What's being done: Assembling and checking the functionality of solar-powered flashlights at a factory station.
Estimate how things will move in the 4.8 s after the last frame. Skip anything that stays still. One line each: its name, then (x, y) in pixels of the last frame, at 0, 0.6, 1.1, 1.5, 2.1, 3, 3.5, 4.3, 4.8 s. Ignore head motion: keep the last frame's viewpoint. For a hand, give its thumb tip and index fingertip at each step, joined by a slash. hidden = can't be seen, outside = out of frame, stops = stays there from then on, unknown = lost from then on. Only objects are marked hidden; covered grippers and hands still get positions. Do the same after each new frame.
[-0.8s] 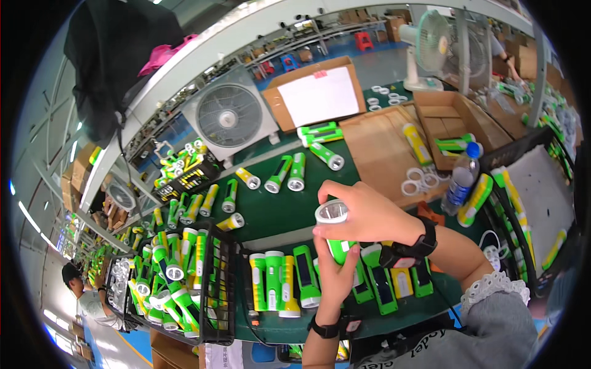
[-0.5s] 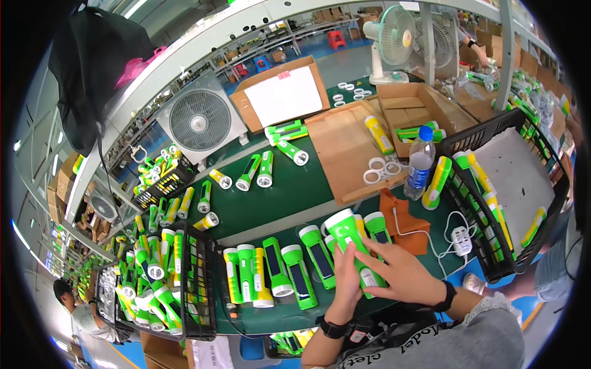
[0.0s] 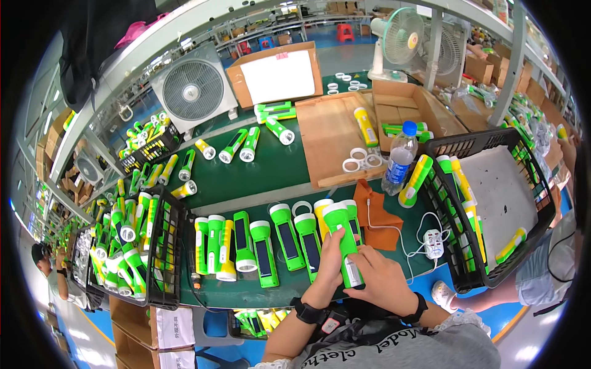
white charging cable: (399, 232) (399, 232) (368, 213) (430, 212) (421, 212) stops
left hand: (339, 228)/(347, 229) (328, 217)/(335, 220) (349, 235)/(348, 231) (350, 243)/(340, 222) (358, 246)/(329, 220) (354, 245)/(335, 221) (361, 254)/(332, 224) (350, 260)/(323, 232) (355, 264)/(335, 235)
right hand: (349, 290)/(353, 260) (368, 301)/(371, 305) (367, 221)/(368, 210) (373, 207)/(373, 202) (363, 226)/(358, 218) (369, 228)/(364, 224) (369, 230)/(365, 224) (385, 237)/(381, 232) (375, 241)/(372, 233)

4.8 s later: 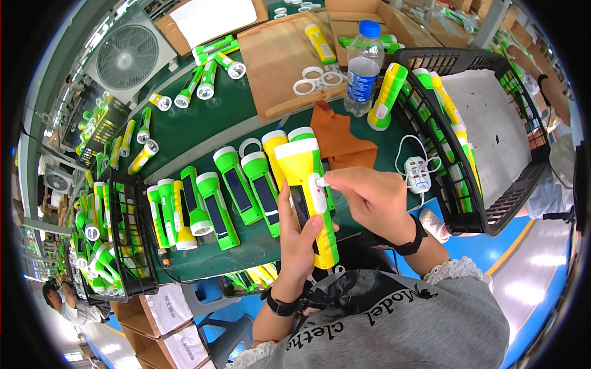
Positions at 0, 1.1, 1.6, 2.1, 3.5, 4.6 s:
green and yellow solar flashlight: (310, 201) (338, 191) (172, 360) outside hidden hidden
green and yellow solar flashlight: (142, 157) (142, 157) (142, 157) (142, 157) (286, 174) (285, 179)
white charging cable: (404, 140) (399, 148) (415, 124) (423, 111) (383, 165) (383, 165)
left hand: (320, 217)/(291, 180) (341, 221)/(300, 198) (172, 364)/(172, 360) outside (280, 160)/(287, 145) (259, 155)/(279, 156)
right hand: (341, 185)/(334, 177) (373, 187)/(374, 185) (369, 89)/(365, 77) (377, 105)/(375, 103) (288, 237)/(282, 186) (333, 260)/(343, 261)

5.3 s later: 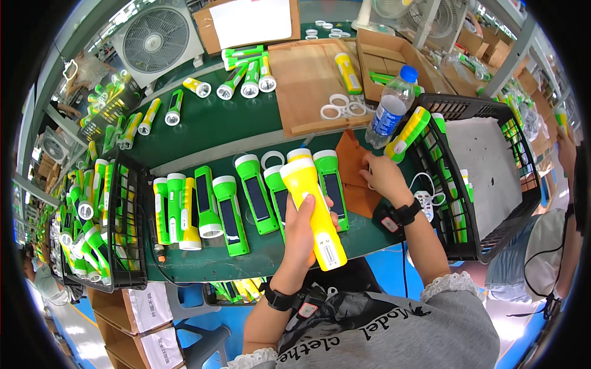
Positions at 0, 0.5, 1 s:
green and yellow solar flashlight: (314, 213) (329, 205) (326, 207)
left hand: (309, 195)/(314, 189) (334, 210)/(309, 180) (339, 218)/(312, 186)
right hand: (364, 170)/(366, 162) (344, 195)/(340, 182) (347, 192)/(344, 182)

